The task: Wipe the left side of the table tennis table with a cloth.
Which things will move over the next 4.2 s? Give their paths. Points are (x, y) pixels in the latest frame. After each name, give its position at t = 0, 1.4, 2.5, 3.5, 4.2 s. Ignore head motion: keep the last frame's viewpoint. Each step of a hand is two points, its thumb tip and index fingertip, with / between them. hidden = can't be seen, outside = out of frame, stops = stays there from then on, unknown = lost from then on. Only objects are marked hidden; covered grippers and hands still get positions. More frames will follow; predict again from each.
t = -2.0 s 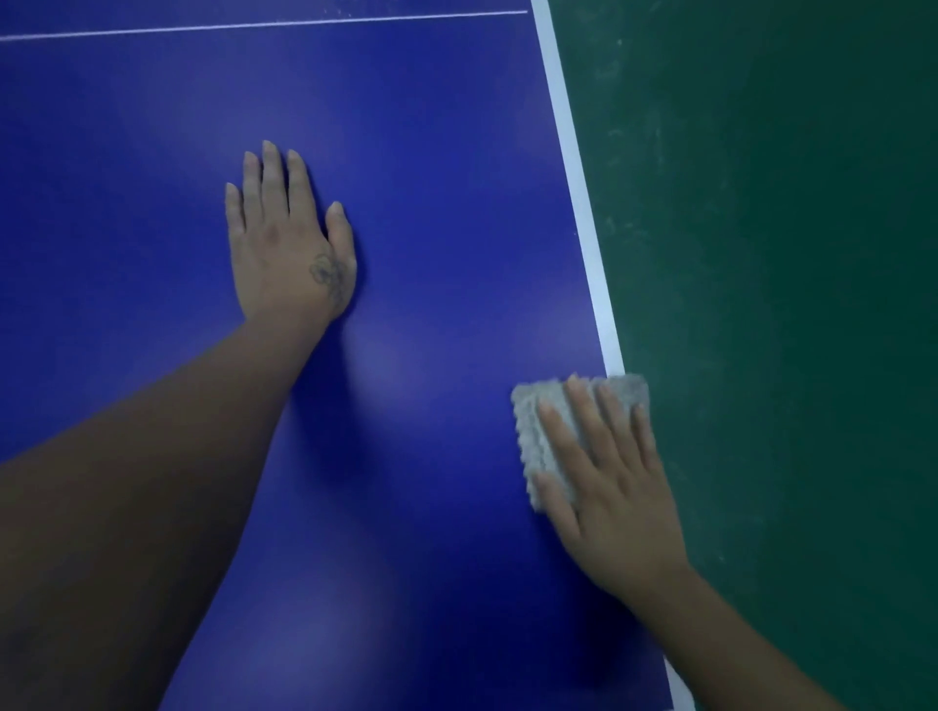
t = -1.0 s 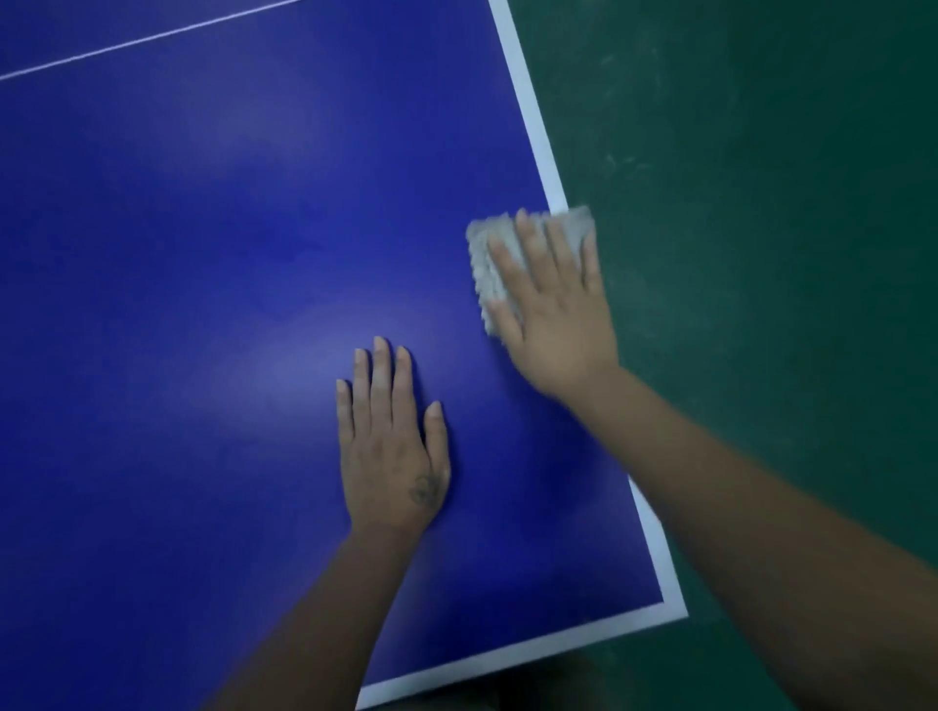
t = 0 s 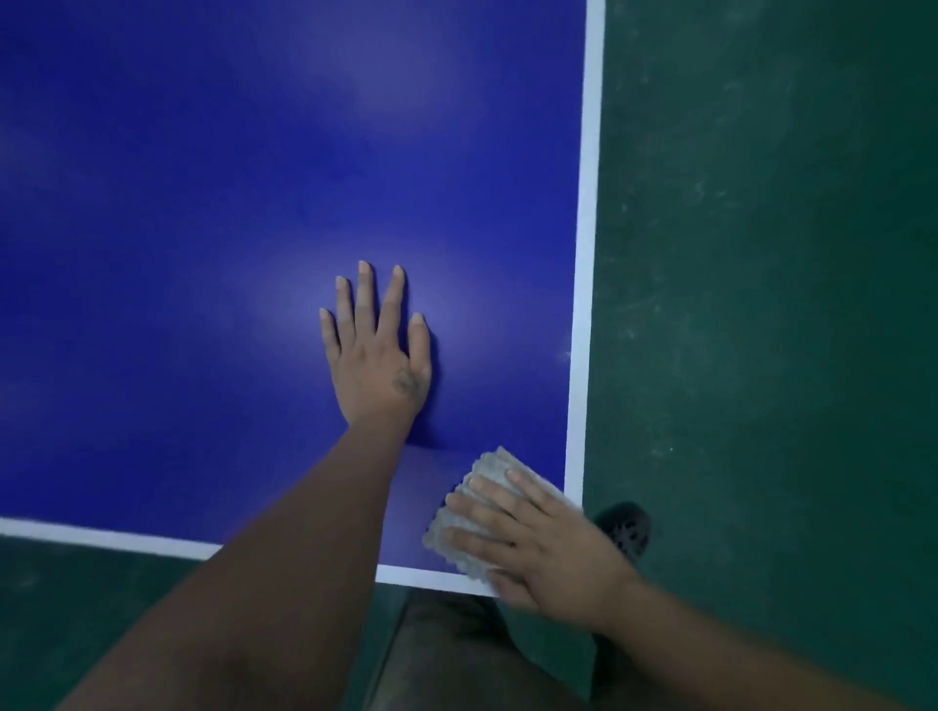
gray cleaning cloth: (498, 522) (498, 212) outside outside outside
left hand: (411, 315)/(386, 268) (401, 309)/(374, 271) (415, 53)/(357, 55) (406, 57)/(358, 50) (460, 39)/(413, 59)
right hand: (491, 565)/(450, 522) (495, 253)/(455, 216) outside outside outside

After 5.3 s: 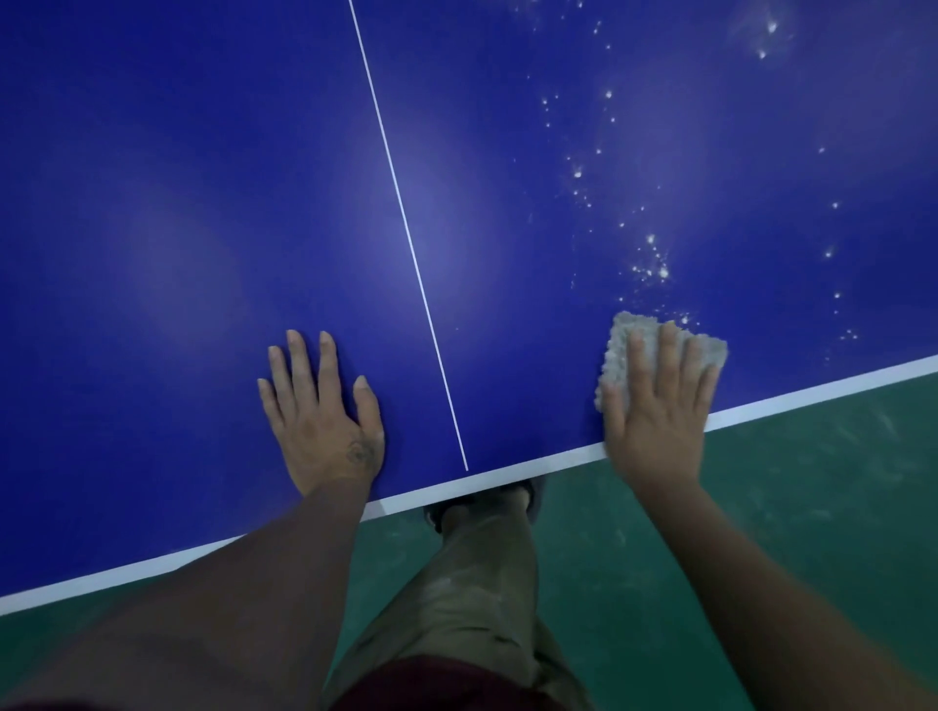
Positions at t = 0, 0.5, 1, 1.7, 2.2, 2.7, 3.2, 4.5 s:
gray cleaning cloth: (660, 372) (583, 356) (522, 289) (509, 193) (495, 266) (675, 224) (691, 297) (850, 314)
left hand: (350, 379)/(310, 337) (352, 378)/(309, 336) (350, 374)/(309, 335) (352, 376)/(311, 337) (352, 375)/(313, 337) (512, 351)/(469, 309) (512, 352)/(468, 308) (599, 341)/(553, 308)
right hand: (619, 381)/(645, 333) (554, 381)/(554, 327) (492, 320)/(483, 262) (479, 229)/(472, 173) (459, 294)/(455, 231) (633, 241)/(647, 185) (657, 322)/(658, 266) (810, 339)/(815, 281)

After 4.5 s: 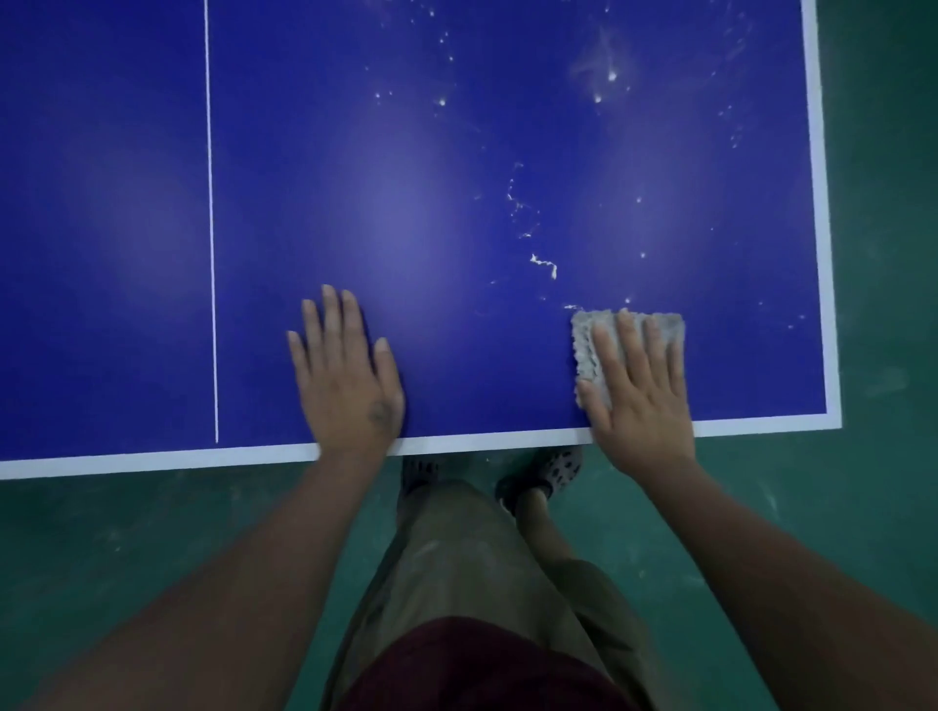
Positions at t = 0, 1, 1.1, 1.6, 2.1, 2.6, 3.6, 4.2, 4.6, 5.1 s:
gray cleaning cloth: (630, 362) (518, 280) (508, 211) (528, 293) (534, 289) (461, 226) (631, 267) (664, 330) (659, 383) (689, 379)
left hand: (372, 338)/(332, 295) (401, 331)/(353, 295) (401, 331)/(353, 295) (398, 333)/(353, 295) (397, 333)/(354, 296) (395, 333)/(352, 297) (398, 334)/(354, 297) (399, 333)/(356, 295) (429, 340)/(383, 305) (592, 321)/(551, 288)
right hand: (591, 380)/(609, 325) (483, 306)/(484, 250) (470, 234)/(478, 176) (501, 326)/(495, 270) (503, 317)/(508, 259) (426, 257)/(429, 197) (593, 281)/(622, 231) (621, 342)/(648, 294) (623, 403)/(635, 345) (652, 396)/(666, 342)

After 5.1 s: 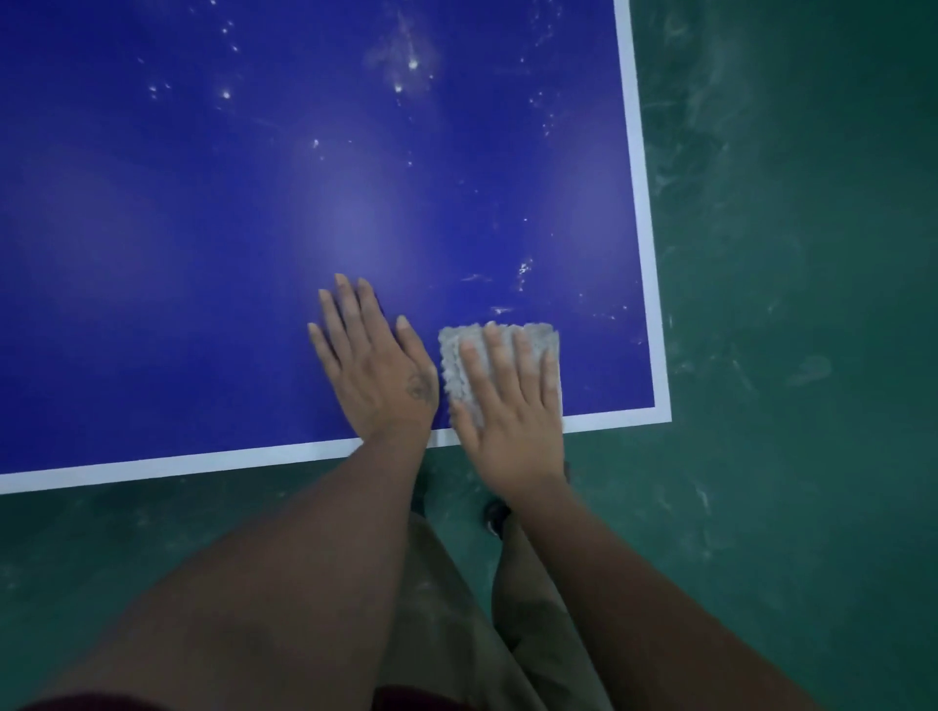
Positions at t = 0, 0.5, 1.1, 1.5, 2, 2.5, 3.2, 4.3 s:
gray cleaning cloth: (501, 377) (538, 358) (580, 372) (638, 347) (636, 313) (618, 307) (526, 342) (551, 242)
right hand: (463, 396)/(477, 339) (503, 382)/(507, 324) (549, 405)/(544, 348) (611, 371)/(613, 314) (608, 336)/(610, 280) (589, 330)/(585, 275) (506, 382)/(481, 327) (536, 282)/(506, 232)

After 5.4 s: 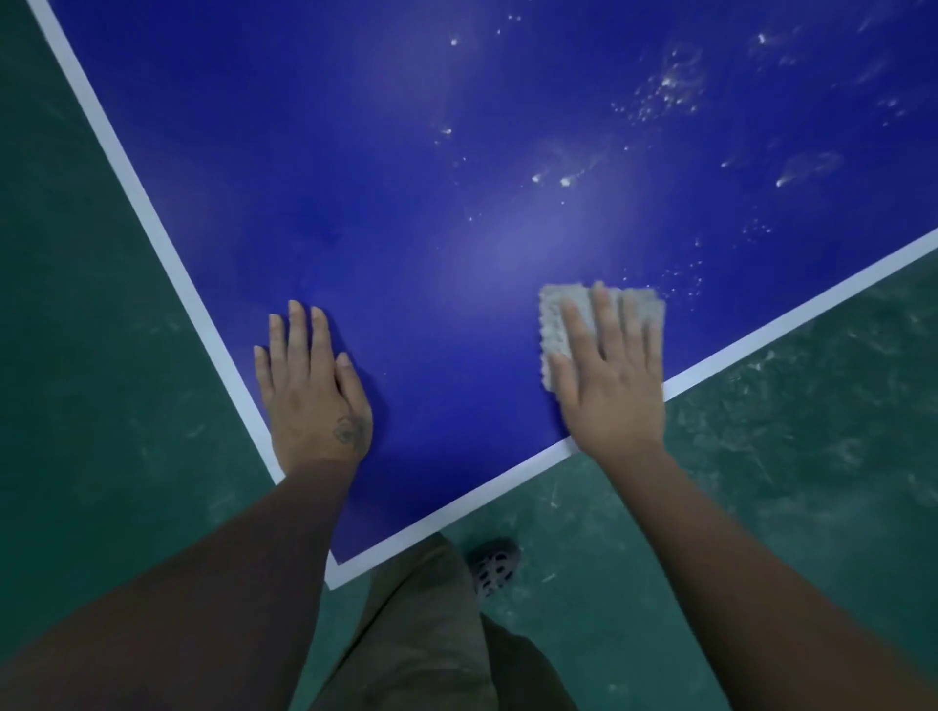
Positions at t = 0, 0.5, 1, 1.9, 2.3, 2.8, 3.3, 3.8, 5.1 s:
gray cleaning cloth: (602, 340) (567, 347) (435, 275) (536, 203) (444, 182) (551, 98) (508, 12) outside outside
left hand: (332, 354)/(302, 311) (332, 355)/(302, 313) (331, 359)/(305, 314) (333, 351)/(303, 310) (328, 165)/(294, 151) (363, 139)/(321, 110) (357, 146)/(320, 113) stops
right hand: (563, 350)/(575, 300) (535, 365)/(539, 312) (404, 301)/(396, 247) (507, 227)/(503, 178) (414, 207)/(402, 161) (520, 127)/(517, 76) (479, 33)/outside outside outside

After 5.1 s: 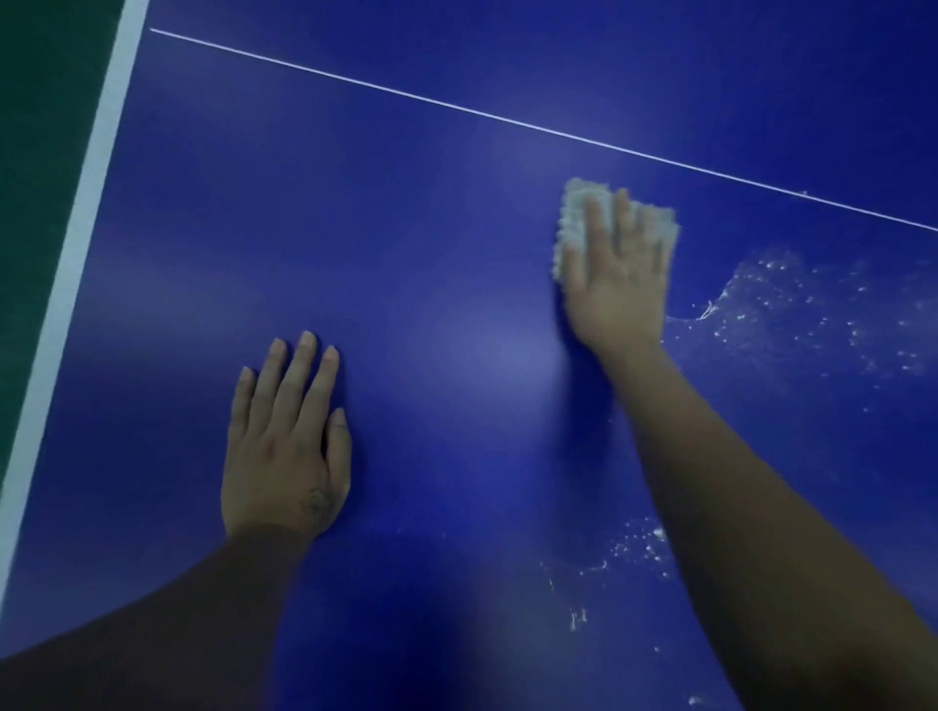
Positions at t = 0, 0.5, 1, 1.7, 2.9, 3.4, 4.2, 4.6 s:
gray cleaning cloth: (614, 240) (535, 299) (514, 355) (432, 488) (497, 637) (516, 606) (646, 384) (656, 312)
left hand: (329, 409)/(316, 348) (329, 409)/(316, 348) (329, 408)/(317, 348) (330, 407)/(317, 349) (358, 424)/(342, 365) (456, 441)/(409, 386) (447, 438)/(406, 384) (446, 439)/(405, 384)
right hand: (583, 244)/(606, 203) (498, 307)/(512, 254) (473, 357)/(497, 307) (388, 503)/(405, 442) (457, 645)/(479, 583) (475, 616)/(492, 552) (610, 389)/(626, 338) (615, 320)/(626, 269)

